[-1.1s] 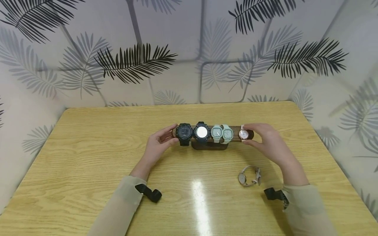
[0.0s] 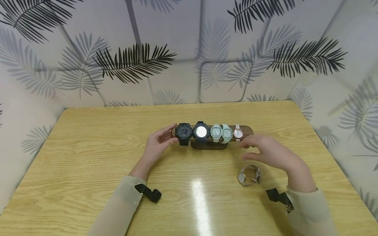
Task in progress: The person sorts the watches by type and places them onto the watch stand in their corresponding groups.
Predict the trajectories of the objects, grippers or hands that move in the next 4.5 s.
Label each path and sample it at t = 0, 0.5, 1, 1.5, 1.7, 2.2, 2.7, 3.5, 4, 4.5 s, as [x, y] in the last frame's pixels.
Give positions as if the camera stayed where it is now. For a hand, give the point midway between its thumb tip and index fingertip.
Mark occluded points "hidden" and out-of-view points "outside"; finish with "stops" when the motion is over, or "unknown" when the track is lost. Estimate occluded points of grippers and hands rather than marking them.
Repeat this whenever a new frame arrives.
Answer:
round white-faced watch with gray strap: [246, 176] [246, 176] [243, 176] [241, 160] [246, 148] [252, 131] [249, 132] stops
right hand: [237, 150] [237, 173] [239, 175] [235, 160] [239, 148] [246, 131] stops

